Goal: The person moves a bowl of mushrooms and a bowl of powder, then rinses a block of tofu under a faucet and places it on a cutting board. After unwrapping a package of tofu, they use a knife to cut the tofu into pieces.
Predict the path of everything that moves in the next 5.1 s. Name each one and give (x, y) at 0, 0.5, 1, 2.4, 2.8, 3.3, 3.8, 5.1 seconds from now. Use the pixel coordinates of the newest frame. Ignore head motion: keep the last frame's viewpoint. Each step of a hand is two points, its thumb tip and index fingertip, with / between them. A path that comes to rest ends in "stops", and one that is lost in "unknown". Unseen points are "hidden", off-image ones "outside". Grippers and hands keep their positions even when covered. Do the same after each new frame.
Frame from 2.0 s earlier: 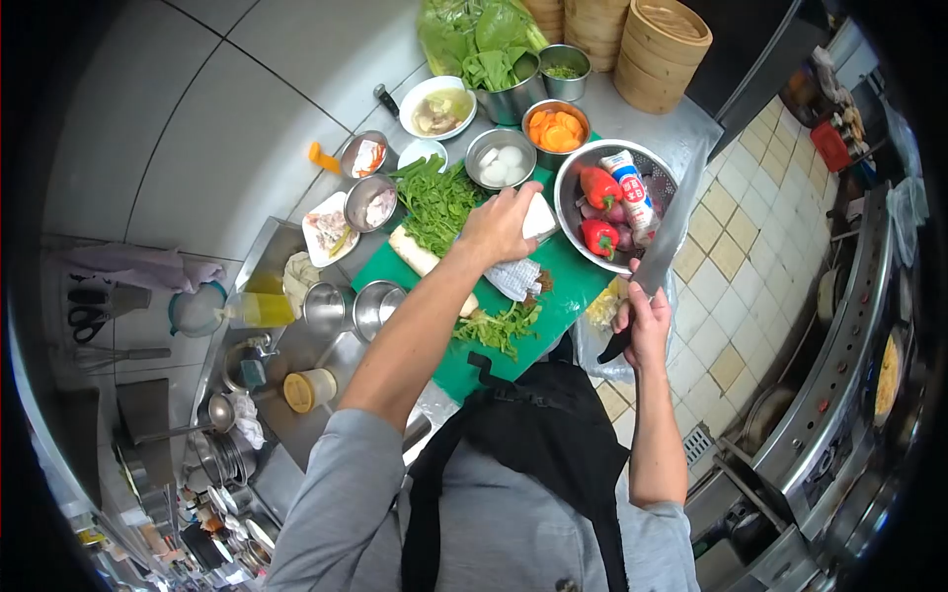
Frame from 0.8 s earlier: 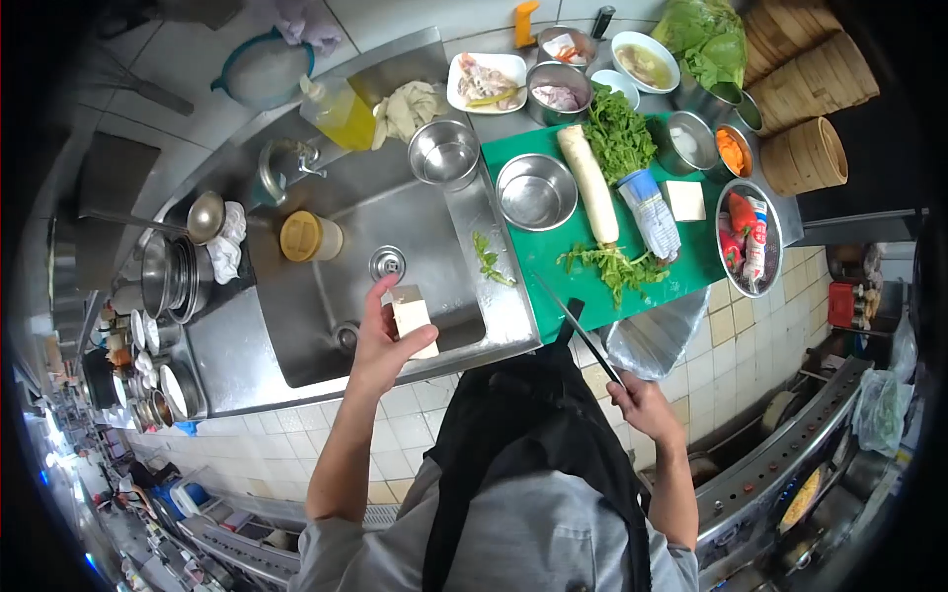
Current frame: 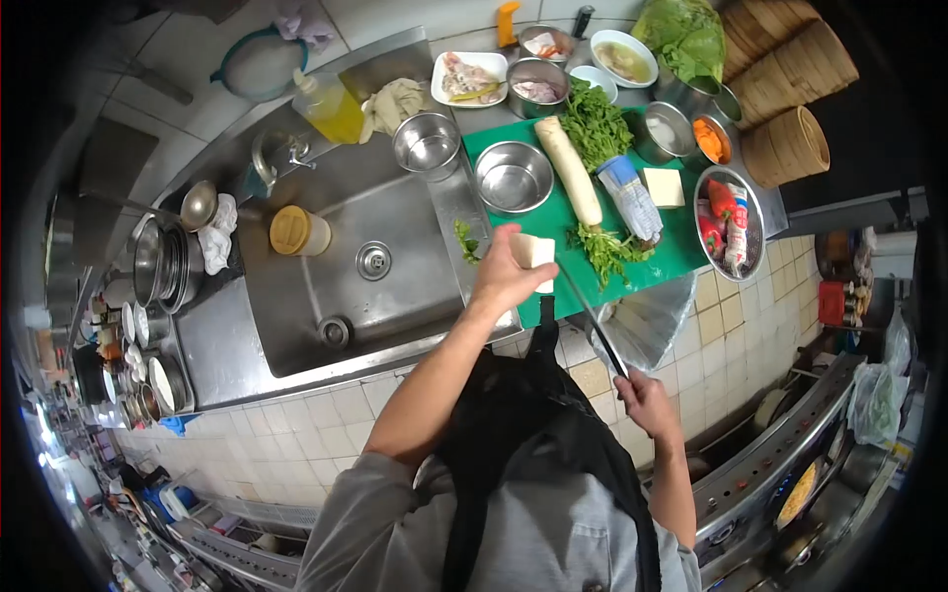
long kitchen knife: (595, 324) (605, 392) (601, 409) (641, 362) (606, 335) (583, 325) (575, 329) (574, 338)
white tofu block: (536, 262) (555, 260) (541, 261) (541, 261) (541, 261) (541, 261) (546, 264) (553, 275)
left hand: (551, 266)/(515, 228) (567, 259)/(531, 225) (466, 258)/(471, 235) (440, 269)/(435, 247) (541, 292)/(535, 217) (531, 271)/(515, 227) (534, 259)/(537, 250) (536, 276)/(575, 263)
right hand: (618, 377)/(624, 382) (617, 434)/(618, 421) (608, 454)/(609, 448) (638, 414)/(633, 409) (612, 394)/(611, 375) (597, 387)/(603, 359) (587, 389)/(590, 364) (581, 388)/(588, 363)

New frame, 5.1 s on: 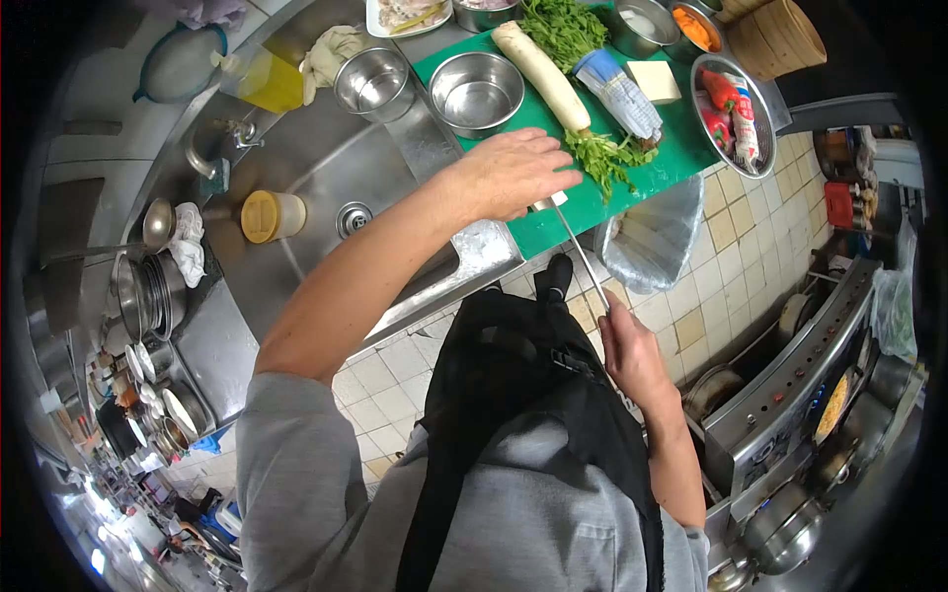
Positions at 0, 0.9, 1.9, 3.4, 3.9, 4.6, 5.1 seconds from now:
long kitchen knife: (585, 262) (579, 260) (658, 280) (572, 239) (569, 239) (568, 237) (576, 246)
white tofu block: (547, 192) (547, 193) (525, 187) (526, 186) (525, 186) (525, 186) (539, 190)
left hand: (526, 197)/(569, 174) (534, 189)/(548, 188) (535, 199)/(512, 140) (507, 190)/(494, 160) (506, 190)/(495, 160) (509, 191)/(495, 157) (517, 214)/(551, 180)
right hand: (604, 320)/(606, 290) (594, 311)/(597, 287) (667, 343)/(666, 326) (612, 306)/(609, 276) (611, 308)/(608, 278) (600, 295)/(601, 274) (602, 294)/(607, 271)

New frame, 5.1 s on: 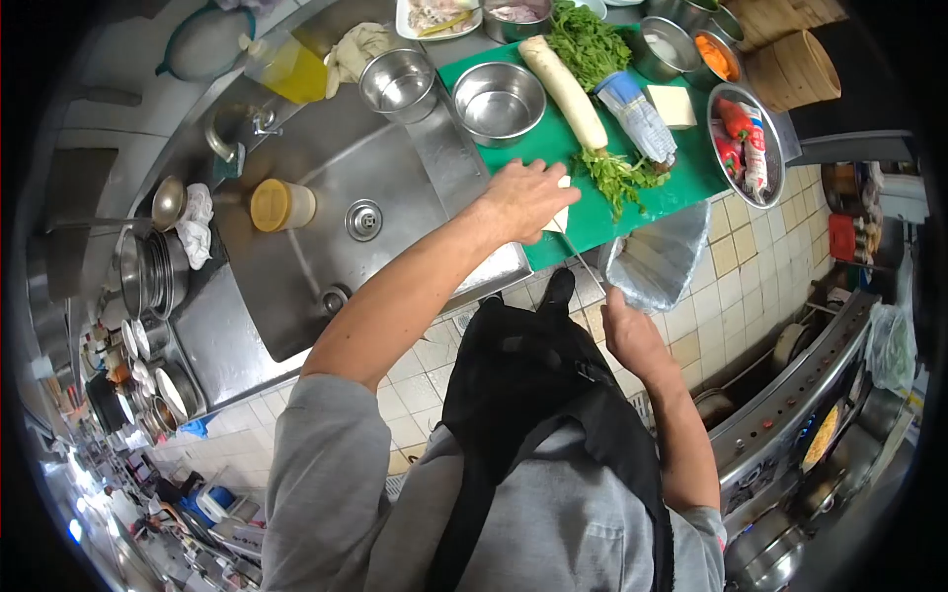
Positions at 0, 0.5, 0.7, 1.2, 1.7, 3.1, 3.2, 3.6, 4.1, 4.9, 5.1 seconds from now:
long kitchen knife: (584, 262) (659, 307) (656, 288) (611, 260) (584, 257) (561, 260) (560, 259) (566, 275) (694, 342) (693, 300) (689, 294)
white tofu block: (552, 204) (541, 202) (541, 206) (537, 198) (540, 199) (545, 201) (549, 209) (548, 213) (541, 196) (509, 94) (504, 107)
left hand: (530, 226)/(565, 195) (542, 226)/(556, 156) (531, 229)/(576, 171) (535, 216)/(516, 143) (529, 211)/(521, 160) (530, 217)/(535, 159) (528, 227)/(566, 178) (519, 218)/(561, 201) (542, 215)/(576, 186) (534, 104)/(563, 56) (509, 112)/(546, 83)
right hand: (606, 311)/(612, 289) (666, 370)/(668, 349) (666, 354)/(670, 332) (634, 332)/(636, 303) (607, 328)/(608, 305) (574, 320)/(584, 316) (572, 320)/(582, 316) (583, 340)/(591, 329) (678, 396)/(676, 403) (686, 358)/(684, 358) (682, 352)/(680, 347)

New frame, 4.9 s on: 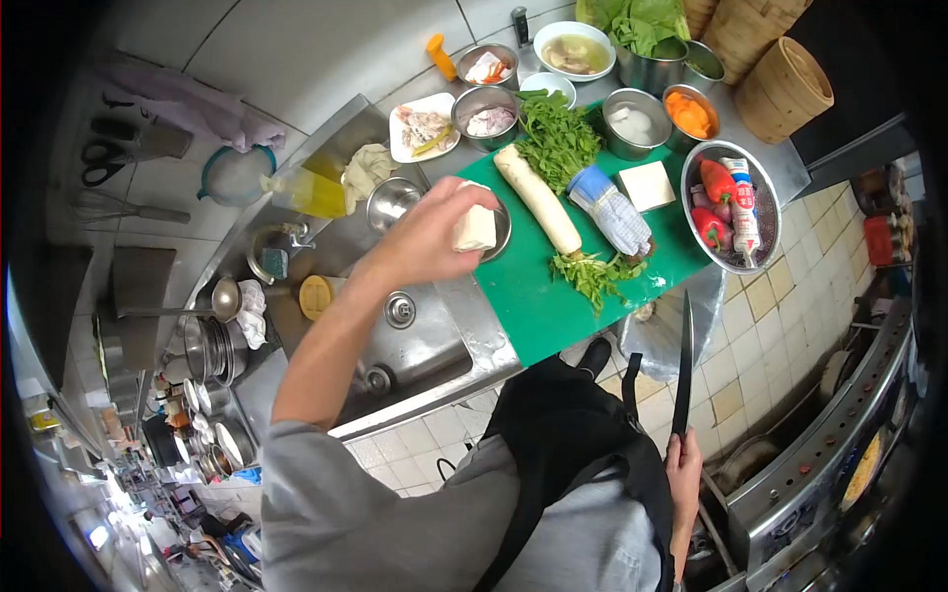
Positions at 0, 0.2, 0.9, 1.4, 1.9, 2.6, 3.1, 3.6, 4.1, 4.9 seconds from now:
long kitchen knife: (684, 377) (679, 372) (688, 376) (684, 412) (690, 405) (696, 395) (699, 401) (677, 358) (620, 346) (626, 357)
white tofu block: (646, 185) (646, 185) (646, 185) (660, 186) (660, 191) (661, 197) (651, 175) (544, 272) (528, 301) (516, 307)
left hand: (478, 249)/(493, 200) (470, 247)/(498, 214) (608, 197)/(611, 144) (656, 211)/(667, 161) (677, 198)/(663, 165) (651, 216)/(660, 176) (655, 178)/(656, 145) (555, 267)/(541, 230) (531, 301)/(507, 275) (530, 365)/(531, 356)
right hand: (675, 434)/(674, 433) (670, 429)/(670, 424) (677, 435)/(679, 436) (660, 463)/(663, 459) (669, 457)/(670, 455) (683, 451)/(686, 441) (684, 456)/(685, 449) (679, 417)/(679, 403) (647, 410)/(646, 380) (635, 429)/(638, 402)

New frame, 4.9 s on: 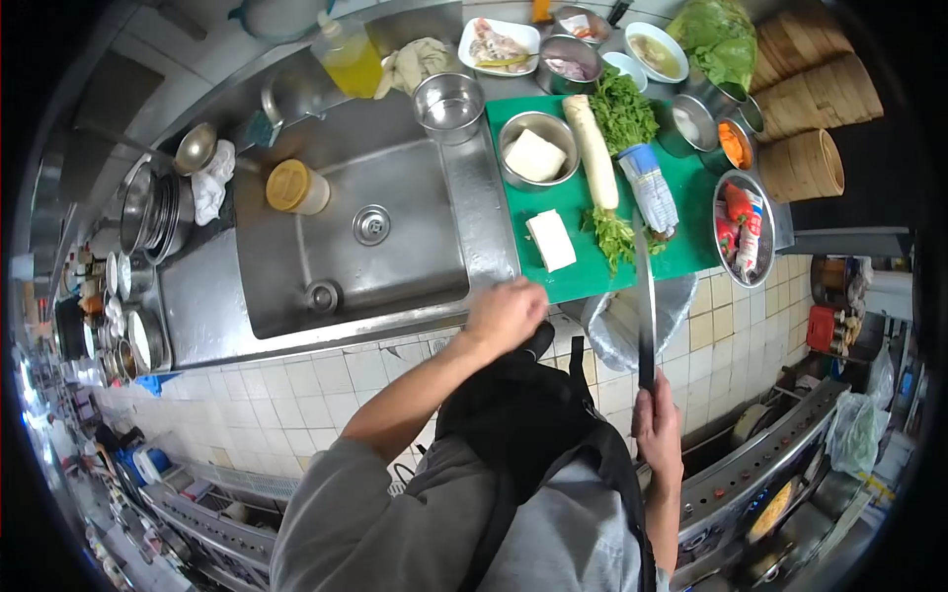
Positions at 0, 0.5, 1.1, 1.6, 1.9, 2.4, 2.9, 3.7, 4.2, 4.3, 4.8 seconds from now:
long kitchen knife: (646, 318) (620, 307) (581, 307) (581, 304) (581, 310) (577, 311) (584, 331) (621, 348) (587, 310) (580, 307) (568, 303)
white tofu block: (550, 240) (550, 240) (557, 240) (557, 241) (560, 252) (559, 253) (558, 251) (558, 258) (547, 249) stops
left hand: (548, 303)/(548, 295) (538, 233)/(540, 221) (542, 233)/(545, 226) (537, 224)/(553, 205) (542, 245)/(584, 237) (549, 239)/(563, 243) (540, 248)/(565, 239) (545, 283)/(584, 229) (530, 243)/(528, 212) stops
right hand: (642, 389)/(647, 364) (630, 379)/(638, 349) (596, 380)/(602, 348) (596, 380)/(603, 349) (594, 379)/(601, 347) (590, 371)/(597, 346) (601, 396)/(608, 370) (618, 415)/(627, 393) (595, 386)/(603, 354) (590, 383)/(597, 351) (580, 379)/(587, 347)

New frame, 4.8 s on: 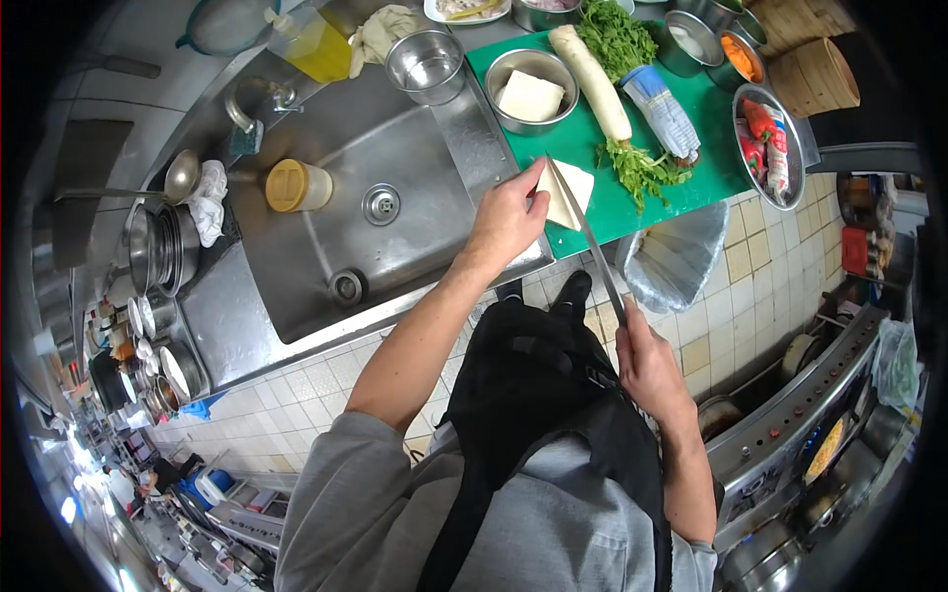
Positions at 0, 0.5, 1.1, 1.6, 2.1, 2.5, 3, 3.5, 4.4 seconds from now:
long kitchen knife: (595, 249) (593, 248) (589, 252) (592, 264) (631, 311) (657, 299) (618, 255) (610, 245) (617, 250)
left hand: (546, 192)/(542, 158) (547, 191)/(545, 155) (550, 192)/(545, 156) (550, 220)/(593, 191) (562, 222)/(580, 167) (564, 232)/(580, 169) (549, 210)/(514, 154) (550, 208)/(540, 163) (567, 217)/(595, 167)
right hand: (621, 332)/(624, 295) (617, 329)/(621, 294) (608, 320)/(614, 303) (610, 320)/(611, 293) (648, 381)/(652, 353) (664, 370)/(670, 345) (645, 332)/(649, 303) (650, 315)/(647, 285) (652, 307)/(655, 290)

